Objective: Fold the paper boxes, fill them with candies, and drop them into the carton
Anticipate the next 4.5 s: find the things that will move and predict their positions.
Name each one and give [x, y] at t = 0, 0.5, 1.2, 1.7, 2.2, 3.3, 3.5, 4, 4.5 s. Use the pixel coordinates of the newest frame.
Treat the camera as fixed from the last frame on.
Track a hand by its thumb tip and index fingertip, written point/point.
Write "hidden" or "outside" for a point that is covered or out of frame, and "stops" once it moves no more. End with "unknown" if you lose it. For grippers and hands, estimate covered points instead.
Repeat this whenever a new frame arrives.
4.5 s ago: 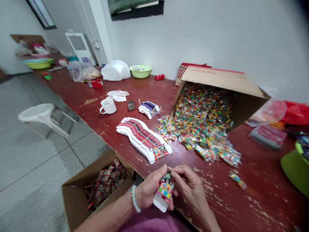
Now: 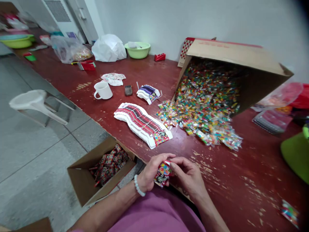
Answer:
colorful printed paper candy box: [161, 137] [161, 137] [159, 137] [162, 147] [163, 167] [166, 167] [164, 168] [165, 166] [167, 169]
left hand: [168, 155]/[176, 156] [164, 154]/[171, 153] [112, 154]/[109, 148] [150, 143]/[152, 138] [170, 174]/[175, 174] [169, 157]/[170, 154] [168, 154]/[170, 150] [167, 153]/[175, 159] [169, 156]/[178, 167]
right hand: [171, 163]/[167, 164] [159, 179]/[164, 157] [166, 137]/[172, 129] [174, 138]/[175, 142] [174, 156]/[170, 145] [175, 156]/[176, 152] [175, 157]/[175, 159] [173, 155]/[171, 155] [173, 155]/[173, 158]

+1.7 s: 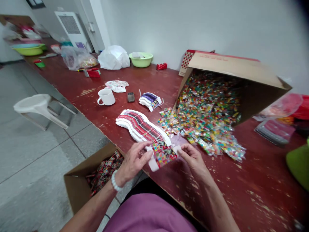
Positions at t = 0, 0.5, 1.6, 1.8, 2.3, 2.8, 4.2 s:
colorful printed paper candy box: [164, 157] [165, 179] [169, 178] [167, 180] [167, 177] [169, 180] [167, 184]
left hand: [153, 153]/[154, 147] [173, 188]/[178, 188] [172, 169]/[173, 164] [171, 165]/[172, 160] [170, 163]/[177, 170] [172, 167]/[181, 180] [170, 167]/[177, 169]
right hand: [177, 148]/[177, 151] [177, 168]/[173, 155] [178, 168]/[178, 162] [177, 168]/[178, 170] [176, 166]/[174, 166] [176, 167]/[176, 169] [170, 181]/[171, 172]

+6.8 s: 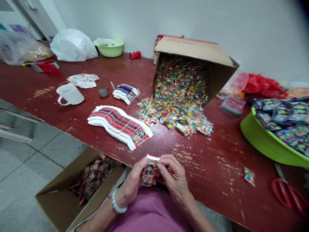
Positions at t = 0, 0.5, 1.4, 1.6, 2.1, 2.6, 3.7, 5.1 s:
colorful printed paper candy box: [149, 173] [148, 176] [149, 176] [149, 175] [150, 177] [150, 178] [126, 197] [152, 171]
small clear packet of colorful candies: hidden hidden hidden hidden hidden hidden [190, 131] [157, 163]
left hand: [147, 157]/[158, 162] [148, 160]/[158, 162] [150, 162]/[159, 155] [150, 162]/[159, 155] [152, 161]/[160, 156] [150, 159]/[163, 168] [125, 203]/[130, 193] [158, 173]/[161, 163]
right hand: [160, 165]/[157, 166] [157, 163]/[155, 163] [156, 163]/[156, 166] [157, 162]/[156, 165] [159, 166]/[156, 169] [158, 166]/[152, 167] [187, 134]/[189, 126] [163, 162]/[158, 161]

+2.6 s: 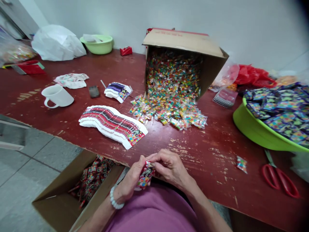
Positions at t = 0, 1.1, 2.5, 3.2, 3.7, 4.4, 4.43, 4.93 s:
colorful printed paper candy box: [145, 176] [122, 196] [147, 168] [142, 169] [141, 172] [139, 172] stops
small clear packet of colorful candies: hidden [184, 126] [151, 160] hidden hidden hidden hidden hidden
left hand: [144, 156]/[158, 164] [121, 202]/[127, 192] [152, 170]/[156, 160] [142, 152]/[150, 157] [140, 152]/[148, 150] [140, 152]/[151, 152] [140, 152]/[150, 152] [136, 151]/[145, 149]
right hand: [153, 163]/[146, 164] [181, 129]/[183, 121] [157, 159]/[152, 158] [154, 160]/[153, 157] [147, 160]/[147, 157] [144, 159]/[144, 162] [144, 160]/[143, 163] [138, 179]/[135, 154]

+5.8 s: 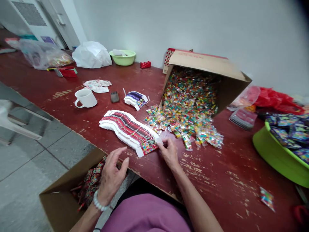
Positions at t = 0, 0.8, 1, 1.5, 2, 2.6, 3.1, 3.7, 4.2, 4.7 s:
colorful printed paper candy box: [149, 146] [155, 178] [157, 175] [163, 170] [160, 184] [158, 180] [156, 181] [157, 179] [154, 194] [141, 180]
small clear packet of colorful candies: hidden hidden hidden hidden hidden hidden hidden hidden [194, 143] [183, 152]
left hand: [127, 158]/[125, 148] [166, 185]/[167, 183] [169, 177]/[168, 178] [162, 170]/[159, 156] [162, 168]/[157, 163] [158, 158]/[167, 158] [158, 160]/[166, 161] [155, 158]/[164, 165] [156, 183]/[155, 179] [146, 184]/[148, 182]
right hand: [157, 142]/[161, 143] [163, 171]/[157, 158] [163, 167]/[158, 167] [167, 165]/[166, 160] [165, 166]/[165, 168] [161, 169]/[162, 169] [161, 169]/[160, 172] [163, 170]/[158, 169] [189, 144]/[191, 143] [189, 152]/[186, 151]

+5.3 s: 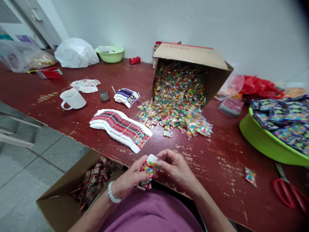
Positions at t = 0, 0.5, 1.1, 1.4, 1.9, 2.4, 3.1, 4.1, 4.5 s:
colorful printed paper candy box: [148, 173] [145, 171] [145, 168] [146, 170] [146, 173] [145, 175] [122, 175] hidden hidden
colorful printed paper candy box: [141, 140] [141, 140] [141, 140] [141, 140] [141, 140] [141, 140] [141, 140] [142, 154] [145, 167]
left hand: [154, 177]/[157, 167] [147, 157]/[153, 159] [146, 153]/[149, 151] [148, 154]/[150, 148] [145, 153]/[156, 152] [149, 156]/[156, 153] [122, 157]/[127, 153] [137, 148]/[144, 148] [152, 174]/[157, 170]
right hand: [157, 162]/[157, 161] [153, 158]/[151, 159] [152, 163]/[150, 163] [151, 162]/[151, 154] [150, 163]/[150, 163] [149, 164]/[148, 167] [125, 187]/[128, 154] [155, 143]/[157, 144] [157, 150]/[155, 142]

